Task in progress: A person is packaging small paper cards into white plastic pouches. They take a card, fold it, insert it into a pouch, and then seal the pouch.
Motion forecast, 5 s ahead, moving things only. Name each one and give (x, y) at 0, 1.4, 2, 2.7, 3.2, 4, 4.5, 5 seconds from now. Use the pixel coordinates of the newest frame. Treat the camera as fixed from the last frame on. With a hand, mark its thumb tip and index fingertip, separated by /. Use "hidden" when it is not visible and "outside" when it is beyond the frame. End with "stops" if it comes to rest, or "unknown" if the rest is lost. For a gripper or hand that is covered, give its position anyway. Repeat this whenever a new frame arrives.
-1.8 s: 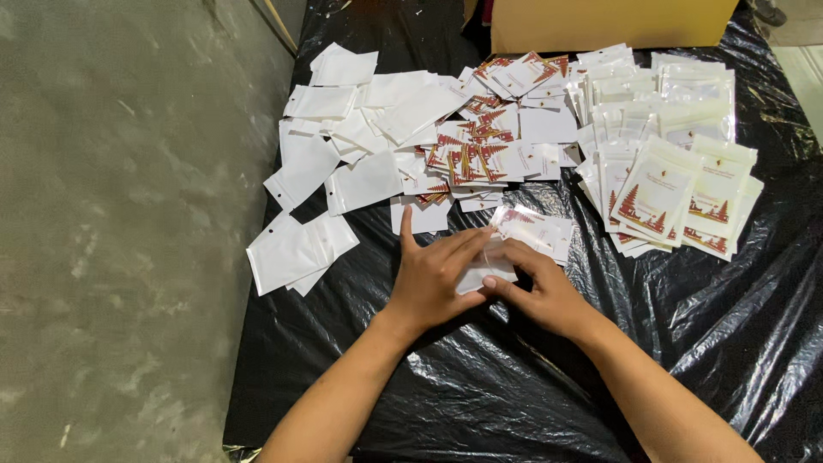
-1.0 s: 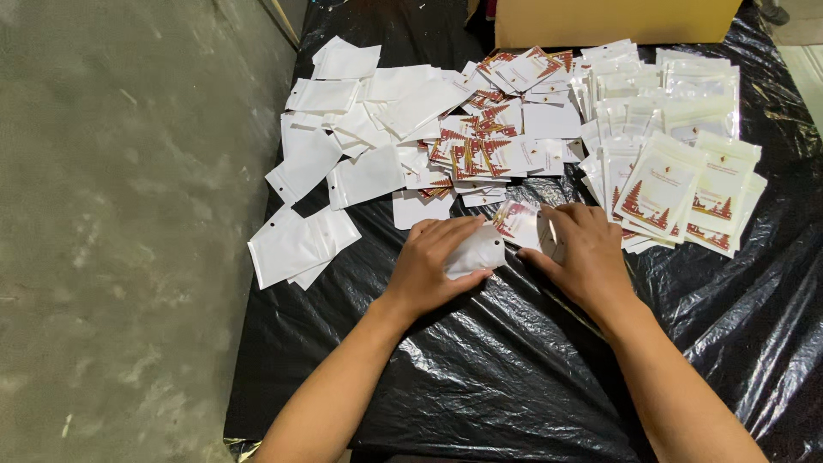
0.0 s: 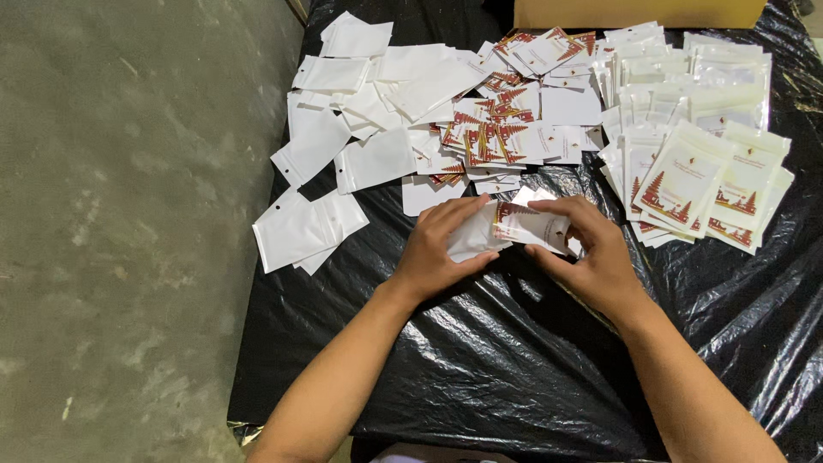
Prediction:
white plastic pouch: (471, 233) (471, 241) (483, 241) (484, 245) (492, 248) (506, 275) (502, 276) (632, 180)
printed paper card: (532, 226) (502, 231) (490, 238) (487, 244) hidden hidden hidden hidden
left hand: (497, 257)/(488, 197) (496, 263)/(491, 201) (501, 269)/(497, 203) (503, 269)/(505, 206) (511, 272)/(506, 199) (499, 241)/(497, 257) (475, 236)/(489, 260) (440, 200)/(458, 199)
right hand: (525, 247)/(529, 204) (543, 223)/(534, 215) (530, 236)/(519, 225) (506, 255)/(502, 231) (503, 257)/(499, 227) (513, 240)/(503, 238) (530, 233)/(500, 234) (637, 189)/(653, 181)

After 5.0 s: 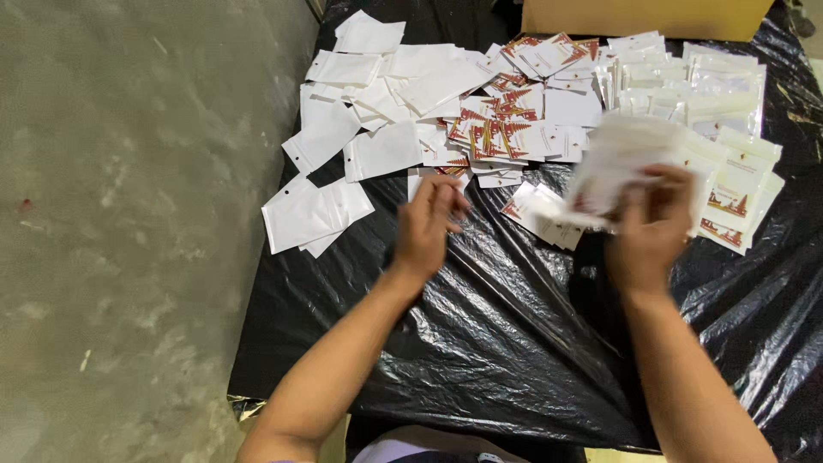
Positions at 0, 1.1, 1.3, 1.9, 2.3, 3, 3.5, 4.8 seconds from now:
white plastic pouch: (628, 174) (690, 179) (691, 180) (695, 176) (693, 176) (698, 187) stops
white plastic pouch: hidden hidden hidden hidden (347, 139) (440, 149) (517, 224) (505, 238)
left hand: (445, 187)/(462, 188) (381, 99)/(373, 64) (381, 93)/(375, 77) (363, 100)/(361, 82) (371, 128)/(354, 120) (405, 164)/(419, 145) (490, 238)/(489, 242) (510, 265)/(517, 210)
right hand: (632, 184)/(648, 175) (676, 191)/(697, 171) (675, 195)/(700, 171) (672, 193)/(696, 169) (672, 191)/(694, 168) (651, 185)/(648, 165) (562, 211)/(548, 211) (531, 223)/(537, 213)

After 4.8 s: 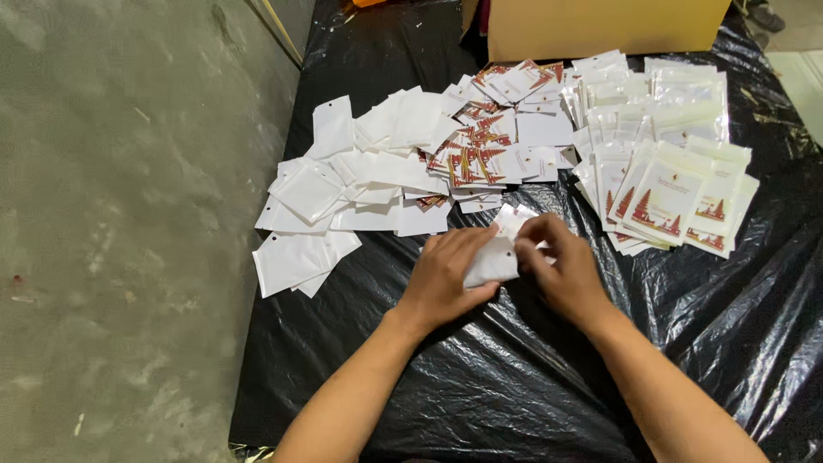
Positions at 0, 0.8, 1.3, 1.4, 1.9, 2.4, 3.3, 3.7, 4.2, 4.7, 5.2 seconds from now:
white plastic pouch: (489, 261) (472, 247) (463, 246) (466, 247) (470, 250) (471, 254) (469, 252) (479, 249) stops
printed paper card: (522, 224) (529, 214) (515, 235) (513, 240) (516, 243) (507, 246) (502, 241) (488, 247) (484, 252) hidden hidden
left hand: (495, 287)/(496, 233) (486, 273)/(472, 213) (484, 269)/(467, 211) (487, 273)/(472, 212) (483, 275)/(477, 217) (489, 279)/(485, 219) (490, 274)/(478, 213) (491, 277)/(481, 214) stops
right hand: (512, 244)/(517, 233) (534, 240)/(551, 199) (524, 253)/(519, 216) (524, 255)/(515, 223) (525, 259)/(519, 215) (505, 269)/(511, 205) (551, 224)/(533, 228) (527, 244)/(513, 239) (508, 259)/(494, 248) (498, 271)/(487, 257) (495, 272)/(485, 257)

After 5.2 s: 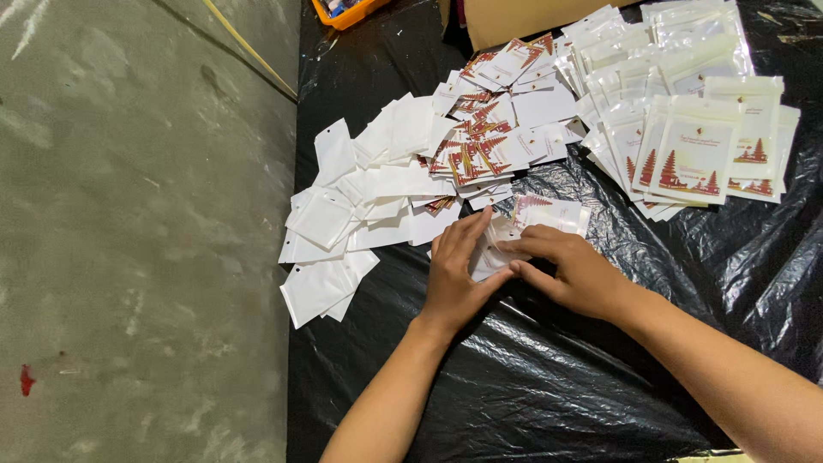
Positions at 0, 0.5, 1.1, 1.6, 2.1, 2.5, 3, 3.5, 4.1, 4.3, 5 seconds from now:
white plastic pouch: (492, 251) (504, 276) (513, 276) (512, 279) (504, 230) (703, 130) (691, 144) (689, 147) (688, 140) (680, 151) (680, 151)
white plastic pouch: hidden (379, 231) (379, 231) (379, 231) (379, 231) (381, 228) (372, 236) (368, 230) (407, 220) (443, 224) (514, 250)
left hand: (511, 274)/(490, 210) (500, 250)/(493, 244) (502, 255)/(496, 260) (481, 252)/(496, 260) (442, 235)/(452, 236) (416, 251)/(401, 220) (393, 249)/(385, 233) (380, 236)/(382, 230) (404, 235)/(414, 223) (435, 242)/(441, 245) (486, 255)/(491, 266)
right hand: (512, 265)/(499, 252) (528, 252)/(521, 209) (510, 243)/(515, 254) (523, 232)/(513, 257) (530, 237)/(545, 207) (732, 150)/(732, 105) (690, 158)/(682, 137) (682, 153)/(681, 138) (690, 162)/(684, 129) (666, 160)/(671, 124) (556, 209)/(552, 212)

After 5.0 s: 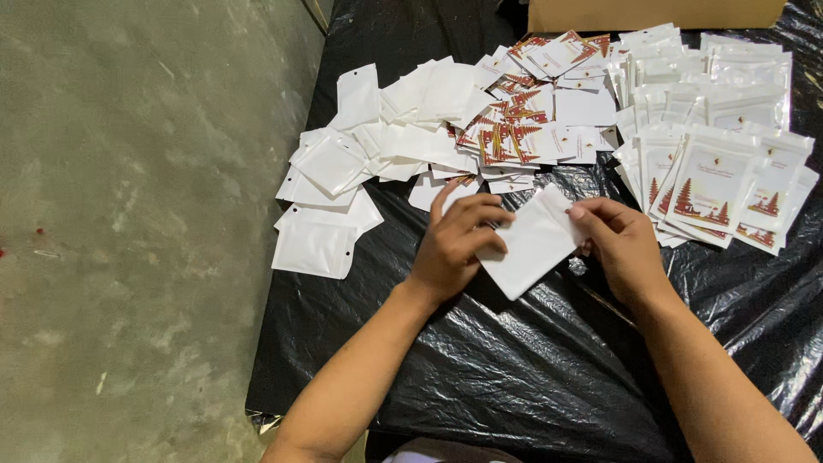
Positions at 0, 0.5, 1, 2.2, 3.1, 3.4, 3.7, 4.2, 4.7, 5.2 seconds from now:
white plastic pouch: (530, 240) (510, 233) (509, 240) (509, 239) (510, 241) (511, 238) (511, 238) (511, 240) (496, 231) (497, 232)
left hand: (501, 238)/(506, 250) (526, 274)/(516, 197) (521, 278)/(521, 205) (522, 272)/(523, 202) (517, 274)/(520, 203) (519, 272)/(520, 203) (520, 271)/(521, 203) (520, 272)/(523, 207) (509, 258)/(503, 198) (512, 262)/(504, 199)
right hand: (576, 210)/(570, 213) (541, 234)/(540, 232) (529, 241)/(529, 241) (534, 240)/(532, 243) (535, 236)/(532, 234) (537, 237)/(531, 231) (535, 237)/(532, 228) (540, 239)/(539, 222) (566, 247)/(593, 188) (565, 237)/(588, 200)

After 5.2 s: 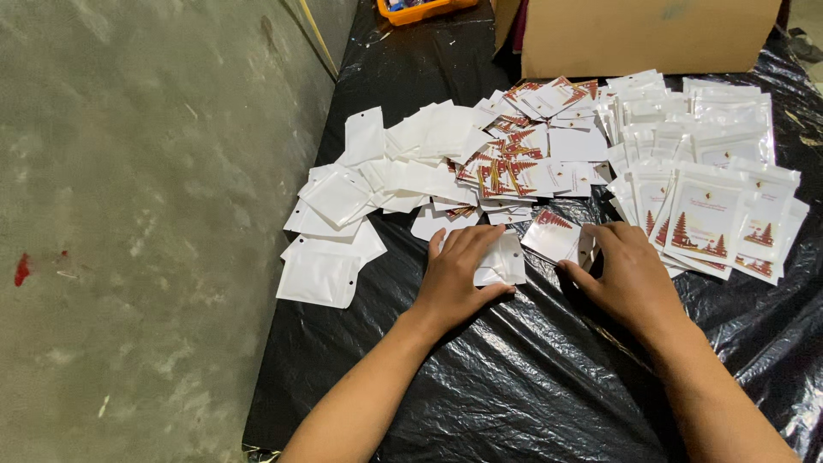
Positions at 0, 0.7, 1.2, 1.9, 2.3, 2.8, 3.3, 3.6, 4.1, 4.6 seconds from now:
printed paper card: (558, 239) (556, 241) (554, 244) (544, 247) (539, 257) (538, 261) (537, 265) (527, 268) (517, 250) (507, 256)
right hand: (564, 267)/(584, 231) (567, 271)/(583, 222) (548, 269)/(579, 227) (545, 272)/(546, 225) (546, 275)/(537, 231) (545, 278)/(535, 235) (551, 283)/(535, 239) (540, 288)/(525, 234) (556, 253)/(552, 243) (532, 269)/(525, 254)

